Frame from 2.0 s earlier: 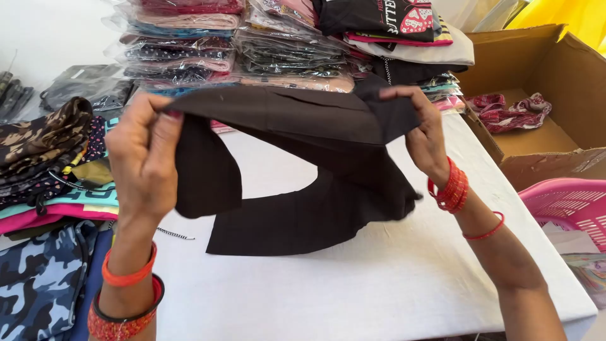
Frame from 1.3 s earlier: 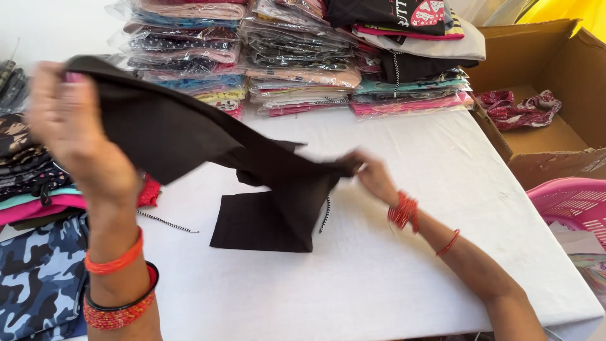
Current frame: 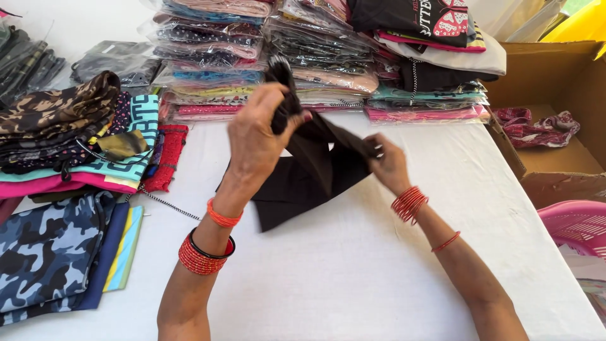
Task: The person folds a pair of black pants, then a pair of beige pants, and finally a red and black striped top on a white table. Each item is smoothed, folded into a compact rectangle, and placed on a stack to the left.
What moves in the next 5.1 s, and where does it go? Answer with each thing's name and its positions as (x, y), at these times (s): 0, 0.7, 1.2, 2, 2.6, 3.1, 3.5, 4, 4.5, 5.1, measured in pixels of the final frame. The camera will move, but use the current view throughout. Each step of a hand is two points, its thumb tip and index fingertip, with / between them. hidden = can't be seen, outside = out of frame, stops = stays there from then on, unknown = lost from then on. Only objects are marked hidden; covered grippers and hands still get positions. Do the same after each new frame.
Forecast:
black cargo pants: (312, 156) (289, 123) (300, 88) (357, 184) (368, 198) (354, 195) (341, 188) (340, 193) (343, 197) (343, 184)
left hand: (311, 121)/(289, 98) (253, 56)/(261, 73) (398, 112)/outside (188, 133)/(171, 106) (253, 224)/(264, 189) (231, 184)/(237, 175) (227, 178)/(236, 167) (246, 195)/(247, 175) (249, 182)/(252, 172) (245, 195)/(227, 159)
right hand: (367, 155)/(365, 143) (396, 127)/(399, 109) (300, 200)/(330, 162) (489, 160)/(484, 169) (466, 179)/(472, 160) (486, 140)/(489, 133) (458, 88)/(476, 65) (427, 184)/(432, 160) (446, 178)/(462, 176) (467, 176)/(477, 157)

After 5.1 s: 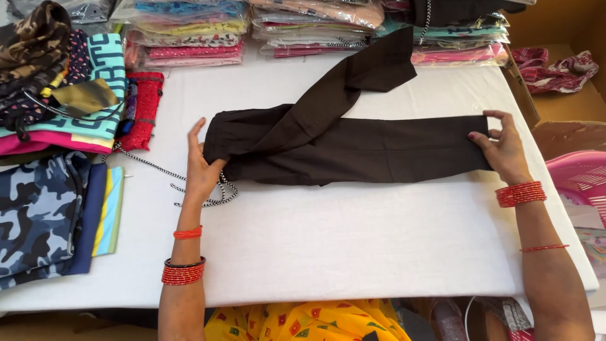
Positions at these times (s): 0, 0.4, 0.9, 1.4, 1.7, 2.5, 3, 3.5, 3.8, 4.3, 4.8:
black cargo pants: (336, 147) (345, 160) (347, 151) (332, 158) (336, 162) (332, 174) (339, 172) (343, 165) (340, 160) stops
left hand: (226, 160)/(201, 118) (242, 189)/(236, 138) (246, 182)/(230, 137) (239, 201)/(223, 148) (265, 182)/(260, 171) (242, 222)/(251, 220) (272, 122)/(270, 113) (265, 135)/(256, 137) (269, 131)/(276, 118) (358, 184)/(356, 153) (358, 186)/(354, 154)
right hand: (470, 137)/(483, 115) (474, 146)/(486, 123) (334, 206)/(323, 164) (337, 252)/(311, 218) (376, 203)/(369, 171) (404, 205)/(402, 195) (445, 139)/(457, 122) (462, 134)/(474, 129) (444, 134)/(450, 116) (403, 153)/(405, 128) (456, 144)/(485, 112)

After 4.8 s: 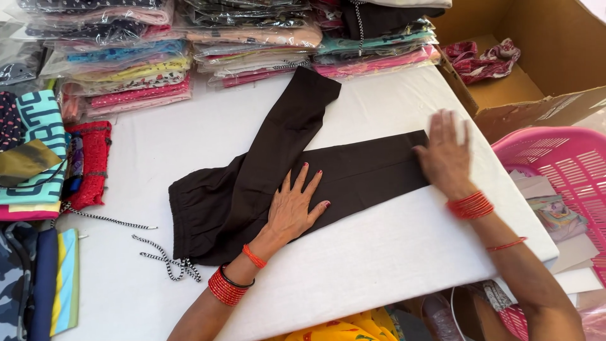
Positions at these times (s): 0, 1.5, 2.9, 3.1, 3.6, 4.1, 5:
black cargo pants: (298, 185) (289, 197) (298, 192) (298, 190) (285, 174) (285, 204) (288, 199)
left hand: (328, 204)/(319, 172) (268, 181)/(260, 166) (263, 176)/(246, 145) (268, 190)/(257, 167) (282, 220)/(268, 214) (278, 213)/(272, 208) (227, 219)/(235, 208)
right hand: (415, 146)/(436, 112) (313, 229)/(300, 194) (288, 104)/(277, 101) (304, 94)/(297, 89) (228, 230)/(177, 239) (275, 164)/(259, 151) (219, 151)/(217, 125)

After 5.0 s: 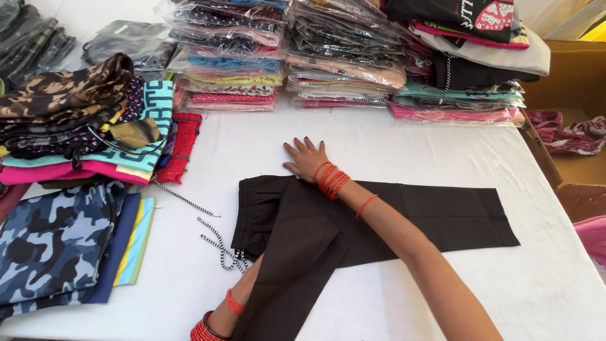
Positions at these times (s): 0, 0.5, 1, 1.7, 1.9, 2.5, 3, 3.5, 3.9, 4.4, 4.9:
black cargo pants: (350, 223) (347, 226) (349, 222) (355, 195) (354, 195) (352, 205) (360, 211) (356, 210) (364, 211) stops
left hand: (284, 228)/(290, 220) (266, 259)/(278, 247) (308, 252)/(306, 220) (302, 243)/(297, 222) (297, 245)/(294, 223) (296, 253)/(297, 229) (293, 227)/(294, 213) (263, 218)/(242, 193) (264, 222)/(240, 193) (255, 232)/(241, 207) (255, 253)/(251, 207)
right hand: (285, 165)/(288, 142) outside (314, 287)/(305, 283) (231, 288)/(253, 275) (208, 276)/(229, 264) (430, 189)/(433, 194) (508, 190)/(506, 183) (470, 220)/(486, 209) (490, 183)/(502, 175) (493, 202)/(504, 175) (490, 205)/(509, 176)

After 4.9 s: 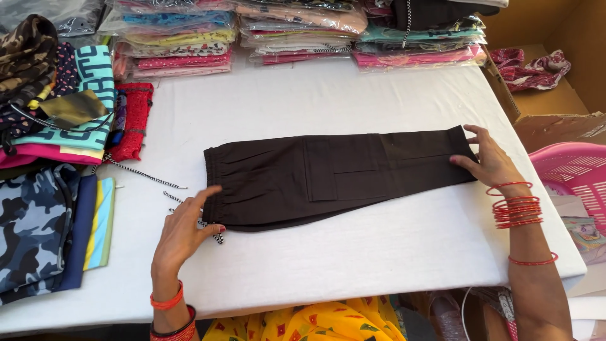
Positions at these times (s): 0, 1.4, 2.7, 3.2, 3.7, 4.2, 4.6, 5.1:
black cargo pants: (336, 177) (329, 171) (329, 171) (329, 171) (329, 176) (320, 87) (325, 136) (324, 146)
left hand: (224, 230)/(214, 184) (261, 165)/(253, 139) (330, 242)/(331, 205) (279, 184)/(278, 168) (230, 161)/(222, 148) (198, 96)/(186, 92) (200, 167)/(211, 167) (197, 179)/(203, 175)
right hand: (453, 157)/(470, 127) (427, 143)/(429, 122) (349, 208)/(335, 183) (412, 169)/(407, 140) (430, 140)/(433, 127) (467, 86)/(474, 80) (449, 148)/(450, 140) (464, 145)/(463, 139)

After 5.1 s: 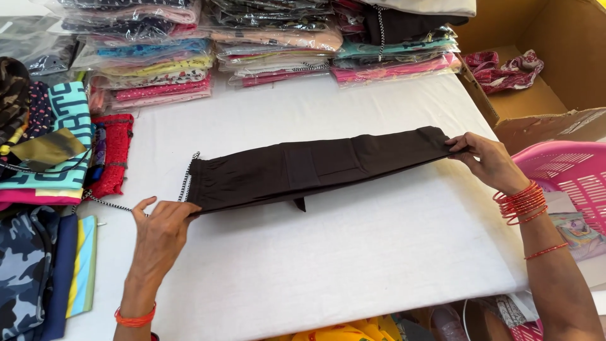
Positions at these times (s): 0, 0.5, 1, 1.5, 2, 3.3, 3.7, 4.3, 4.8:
black cargo pants: (317, 168) (320, 187) (316, 190) (316, 175) (318, 173) (317, 187) stops
left hand: (190, 214)/(196, 209) (192, 243)/(206, 236) (289, 226)/(303, 206) (288, 190)/(281, 195) (289, 194)/(288, 193) (290, 204)/(290, 175) (235, 201)/(222, 177) (247, 240)/(240, 209) (243, 219)/(238, 206)
right hand: (458, 156)/(457, 150) (464, 183)/(455, 177) (369, 233)/(359, 208) (326, 234)/(309, 225) (315, 223)/(303, 200) (348, 191)/(342, 163) (423, 165)/(428, 139) (441, 172)/(446, 146) (440, 168)/(458, 162)

